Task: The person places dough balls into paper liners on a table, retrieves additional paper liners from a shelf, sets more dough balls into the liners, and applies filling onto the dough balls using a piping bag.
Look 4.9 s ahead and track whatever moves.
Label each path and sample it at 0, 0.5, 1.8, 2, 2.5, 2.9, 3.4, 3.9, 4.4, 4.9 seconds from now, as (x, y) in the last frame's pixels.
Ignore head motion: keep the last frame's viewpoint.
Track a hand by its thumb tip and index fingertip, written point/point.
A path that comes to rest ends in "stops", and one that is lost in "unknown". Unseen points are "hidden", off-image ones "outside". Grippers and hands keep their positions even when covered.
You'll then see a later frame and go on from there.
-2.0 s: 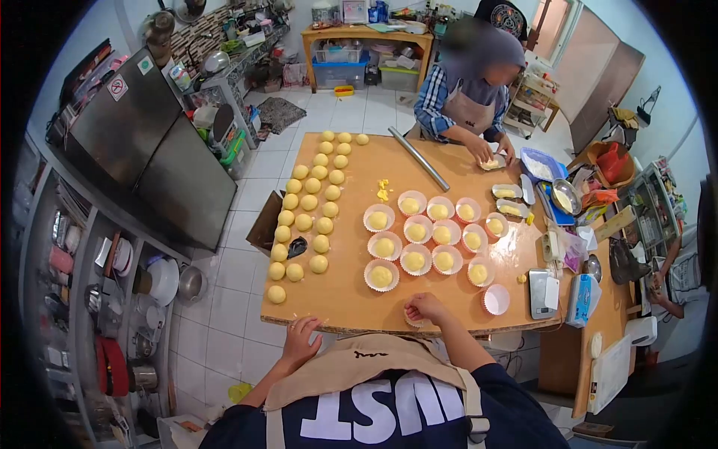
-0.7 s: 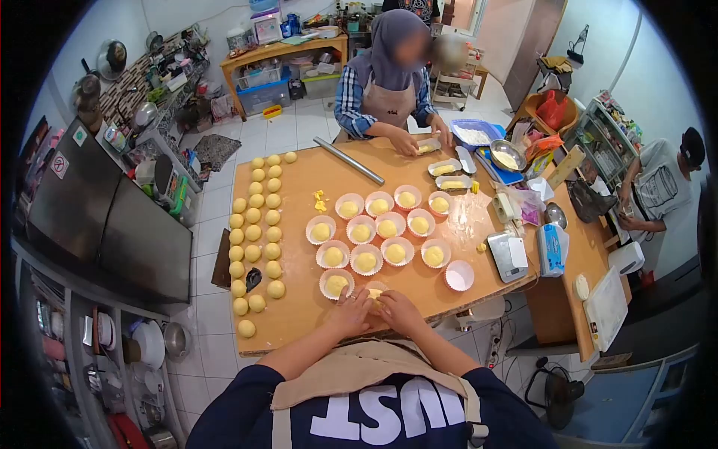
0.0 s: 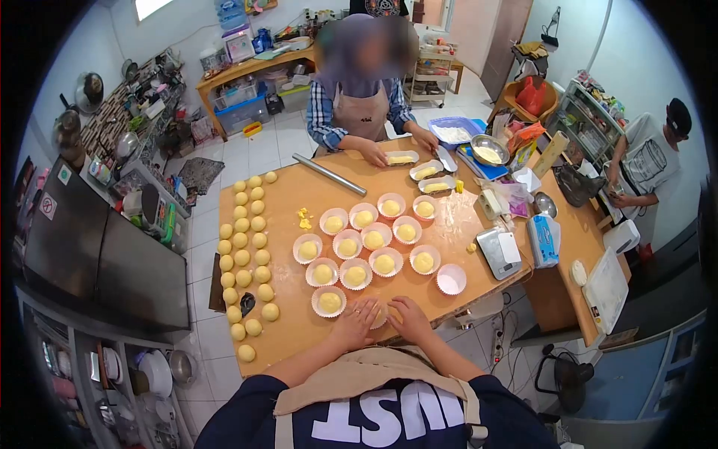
clear plastic piping bag: hidden hidden (512, 188) (511, 170) (481, 233) (501, 257) (489, 274) (504, 283) (492, 260) (467, 246)
left hand: (372, 340)/(376, 306) (381, 342)/(384, 306) (402, 320)/(387, 302) (420, 297)/(402, 281) (476, 243)/(465, 235) (487, 249)/(488, 249) (465, 252)/(477, 255) (480, 271)/(488, 279) (472, 244)/(485, 240) (470, 245)/(464, 225)
right hand: (388, 318)/(390, 304) (412, 318)/(414, 307) (520, 188)/(523, 186) (518, 175)/(519, 177) (496, 236)/(489, 234) (512, 253)/(506, 252) (522, 273)/(518, 271) (535, 265)/(529, 262) (512, 251)/(505, 253) (476, 228)/(472, 239)

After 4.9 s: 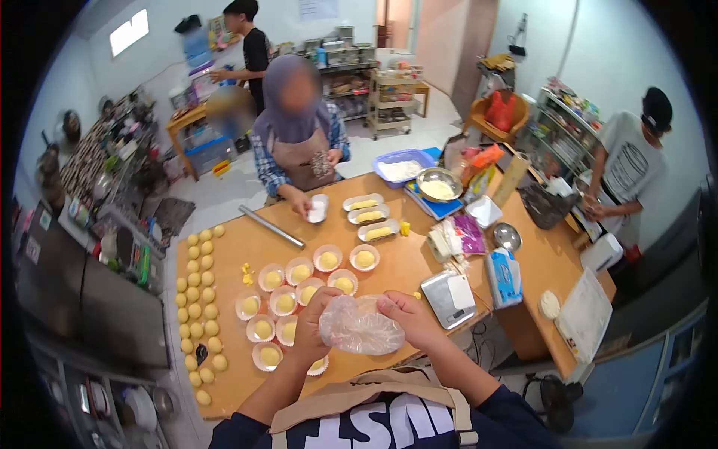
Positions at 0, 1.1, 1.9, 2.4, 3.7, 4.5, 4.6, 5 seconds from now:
clear plastic piping bag: (360, 326) (385, 309) (371, 307) (366, 326) (243, 378) (254, 382) stops
purple and white filling pouch: (467, 235) (467, 235) (474, 227) (423, 270) (339, 334) (363, 337) (357, 347) (319, 373)
left hand: (354, 330)/(351, 307) (414, 314)/(392, 289) (403, 318)/(374, 290) (393, 336)/(379, 309) (263, 390)/(244, 352) (278, 397)/(260, 357) (278, 398)/(260, 358) (276, 402)/(252, 360)
right hand: (379, 302)/(375, 313) (439, 243)/(448, 237) (490, 226)/(483, 221) (432, 278)/(414, 256) (339, 363)/(324, 330) (334, 359)/(340, 345) (337, 368)/(337, 339) (334, 391)/(309, 352)

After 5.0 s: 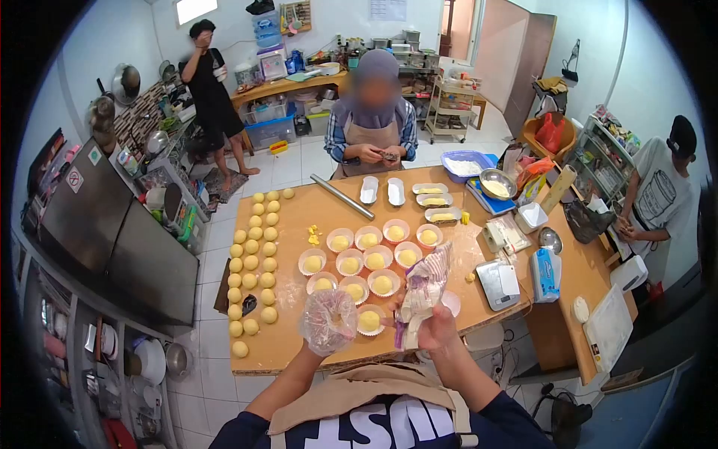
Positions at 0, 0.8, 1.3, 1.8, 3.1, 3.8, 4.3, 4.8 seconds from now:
clear plastic piping bag: (330, 321) (325, 326) (327, 327) (332, 326) (354, 325) (357, 323) (365, 328) (365, 343)
purple and white filling pouch: (423, 293) (396, 288) (404, 308) (409, 303) (384, 308) (371, 312) (383, 314) (451, 261)
left hand: (355, 337)/(335, 295) (349, 347)/(334, 303) (354, 347)/(339, 306) (358, 347)/(345, 304) (380, 351)/(378, 295) (373, 358)/(388, 306) (376, 361)/(395, 309) (383, 351)/(403, 316)
right hand: (432, 313)/(406, 281) (407, 316)/(389, 280) (395, 331)/(385, 294) (390, 324)/(393, 288) (403, 289)/(405, 285) (382, 297)/(374, 290) (397, 301)/(407, 295) (372, 318)/(358, 314)

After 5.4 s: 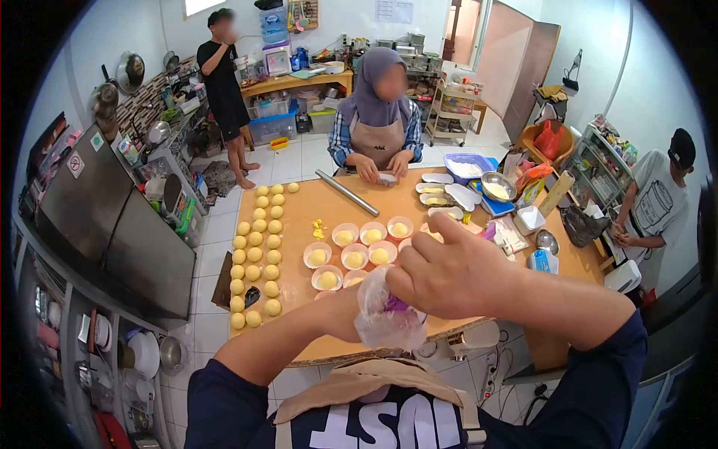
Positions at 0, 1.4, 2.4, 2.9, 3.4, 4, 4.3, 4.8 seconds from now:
clear plastic piping bag: (388, 314) (370, 303) (358, 327) (409, 302) (390, 314) (372, 309) (403, 331) (412, 345)
purple and white filling pouch: (397, 301) (474, 281) (505, 235) stops
left hand: (405, 333)/(419, 305) (385, 317)/(382, 307) (339, 323)/(348, 306) (426, 317)/(420, 287) (380, 351)/(388, 323) (378, 343)/(372, 295) (382, 350)/(390, 312) (391, 352)/(399, 339)
right hand: (414, 278)/(422, 275) (485, 283)/(483, 274) (472, 243)/(472, 241) (426, 290)/(399, 295) (433, 279)/(412, 283) (354, 347)/(350, 316) (358, 343)/(350, 326) (346, 317)/(340, 301)

